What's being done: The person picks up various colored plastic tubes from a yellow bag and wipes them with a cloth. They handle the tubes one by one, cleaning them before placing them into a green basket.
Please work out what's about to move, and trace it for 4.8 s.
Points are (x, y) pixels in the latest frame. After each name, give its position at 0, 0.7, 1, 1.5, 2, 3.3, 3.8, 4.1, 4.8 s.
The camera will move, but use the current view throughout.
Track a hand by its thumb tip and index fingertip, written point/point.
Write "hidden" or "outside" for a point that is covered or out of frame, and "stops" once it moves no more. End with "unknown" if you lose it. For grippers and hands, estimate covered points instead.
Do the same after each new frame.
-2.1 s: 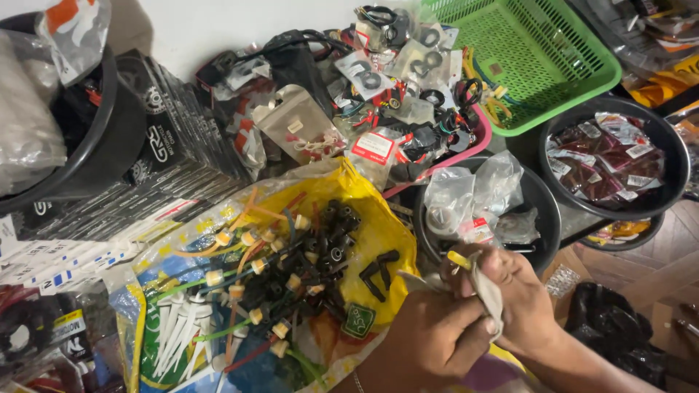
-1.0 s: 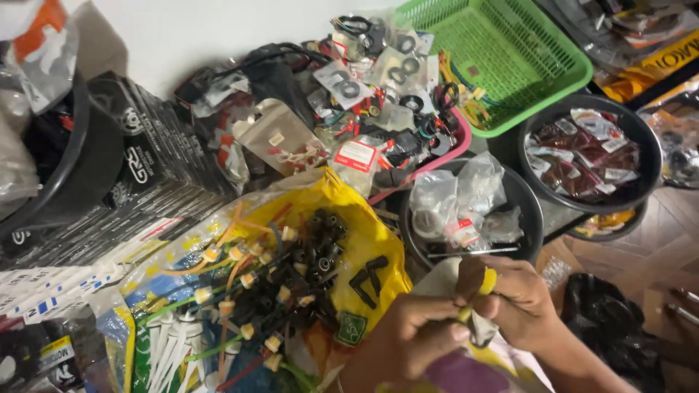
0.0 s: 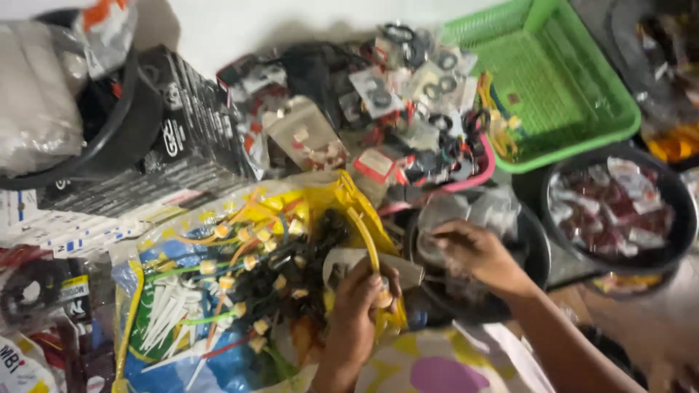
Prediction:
yellow tube with filter: (380, 295) (451, 262) (477, 252) (469, 252) (472, 249) (469, 254) (473, 253) (476, 250) (482, 242)
red tube with filter: hidden (489, 130) (474, 224) (486, 243) (491, 246) (487, 248) (491, 248) (494, 244) (500, 229)
left hand: (377, 281)/(394, 274) (468, 257)/(460, 243) (482, 242)/(459, 210) (486, 241)/(459, 219) (490, 239)/(471, 222) (487, 245)/(464, 230) (490, 244)/(470, 227) (492, 239)/(475, 222) (507, 240)/(473, 208)
right hand: (442, 245)/(434, 234) (508, 155)/(504, 149) (527, 253)/(519, 245) (498, 169)/(491, 157) (504, 145)/(491, 131) (490, 135)/(468, 115) (482, 140)/(471, 125) (486, 136)/(475, 128) (505, 150)/(492, 132)

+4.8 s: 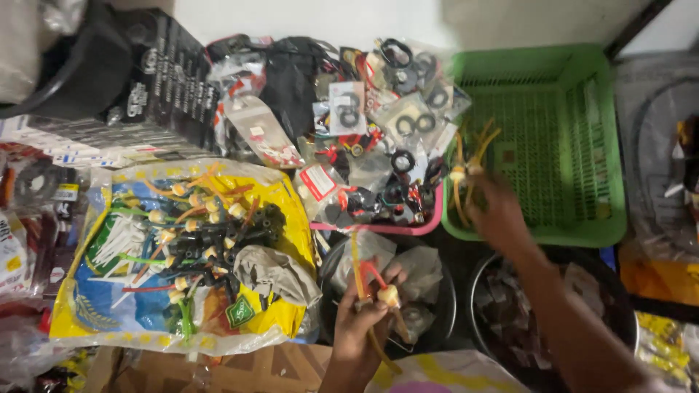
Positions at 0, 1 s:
red tube with filter: (388, 296) (473, 178)
left hand: (384, 311)/(378, 262) (393, 312)/(399, 282)

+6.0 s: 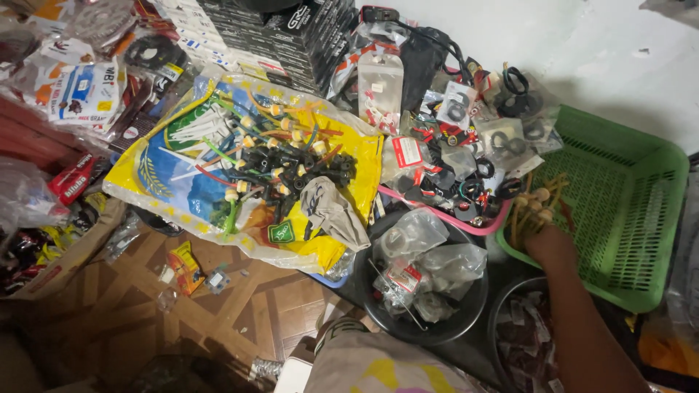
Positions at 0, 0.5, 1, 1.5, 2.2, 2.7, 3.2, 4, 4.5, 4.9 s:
grey wiping cloth: (332, 212) (332, 212) (332, 212) (345, 200) (350, 213) (369, 211) (315, 232) (291, 234) (312, 183) (250, 215)
green tube with filter: (242, 187) (242, 187) (242, 187) (242, 187) (254, 161) (209, 153) (238, 175) (277, 216) (217, 168) (259, 201)
right hand: (528, 235)/(541, 244) (544, 231)/(558, 245) (547, 235)/(549, 229) (362, 219)/(376, 188) (369, 216)/(382, 198) (391, 241)/(397, 208) (340, 265)/(338, 227) (298, 233)/(301, 209) (328, 169)/(318, 150) (229, 207)/(244, 185)

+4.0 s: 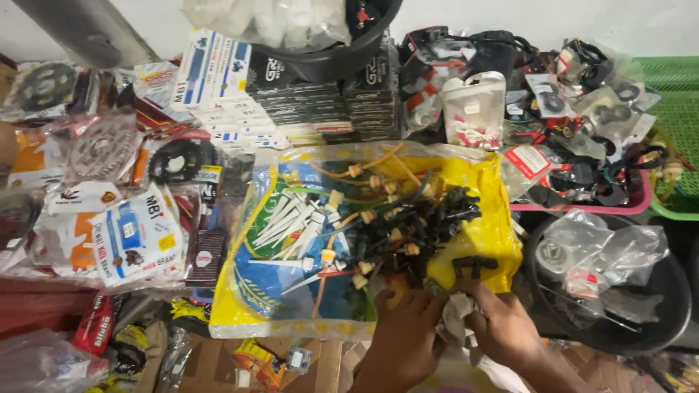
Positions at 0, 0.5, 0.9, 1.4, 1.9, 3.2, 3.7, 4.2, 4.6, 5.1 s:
grey wiping cloth: (457, 319) (516, 264) (402, 316) (406, 307) (422, 303) (426, 272) stops
green tube with filter: (439, 306) (350, 280) (397, 295) (377, 298) (371, 286) (483, 262) (683, 230) outside (688, 179) (686, 181)
orange tube with filter: (328, 257) (328, 257) (328, 257) (328, 257) (328, 257) (328, 248) (303, 244) (308, 306) (374, 308) (485, 302)
left hand: (447, 339)/(449, 302) (355, 295)/(358, 272) (394, 294)/(391, 269) (381, 298)/(380, 289) (367, 283)/(375, 277) (339, 250)/(336, 235) (305, 257)/(298, 238) (302, 299)/(303, 290) (361, 300)/(375, 296) (466, 296)/(476, 299)
right hand: (475, 317)/(461, 288) (548, 246)/(526, 228) (397, 321)/(392, 287) (407, 311)/(398, 291) (423, 310)/(412, 287) (491, 296)/(487, 293) (674, 279)/(676, 256) outside (669, 200)/(676, 187) (657, 204)/(660, 204)

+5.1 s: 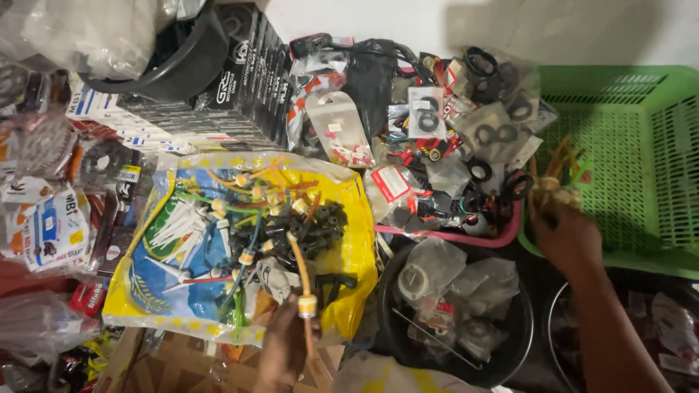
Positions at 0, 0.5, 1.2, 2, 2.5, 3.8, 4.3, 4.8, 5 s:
green tube with filter: (561, 199) (548, 205) hidden hidden hidden hidden hidden hidden hidden
orange tube with filter: (308, 306) (342, 293) (214, 318) (153, 320) (196, 292) (177, 296) (177, 307) (177, 311) (181, 305)
left hand: (292, 299)/(308, 302) (344, 312)/(346, 283) (223, 330)/(237, 306) (161, 340)/(176, 316) (210, 301)/(224, 274) (158, 311)/(180, 273) (151, 322)/(193, 287) (166, 329)/(188, 287) (162, 323)/(181, 283)
right hand: (538, 220)/(548, 220) (457, 290)/(450, 273) (266, 302)/(256, 291) (190, 323)/(185, 318) (210, 294)/(216, 283) (228, 284)/(230, 290) (228, 303)/(225, 297) (226, 310)/(222, 302) (238, 304)/(237, 297)

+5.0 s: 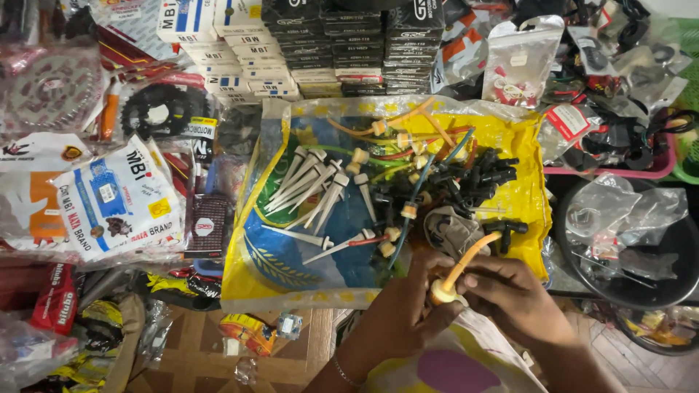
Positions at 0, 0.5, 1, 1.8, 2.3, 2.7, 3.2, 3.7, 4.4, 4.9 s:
orange tube with filter: (442, 290) (446, 295) (449, 300) (439, 305) (444, 319) (448, 321) (443, 322) (442, 323) (441, 322) (377, 263)
left hand: (456, 314)/(445, 264) (460, 317)/(449, 260) (464, 323)/(454, 270) (453, 334)/(449, 294) (449, 356)/(447, 294) (456, 350)/(446, 307) (458, 345)/(441, 311) (456, 341)/(440, 314) (456, 338)/(437, 314) (391, 276)/(390, 238)
right hand: (471, 285)/(457, 278) (471, 285)/(467, 275) (463, 291)/(463, 286) (461, 306)/(461, 296) (461, 311)/(463, 305) (462, 319)/(463, 313) (457, 314)/(462, 314) (454, 315)/(459, 318) (455, 317)/(459, 317) (461, 258)/(457, 213)

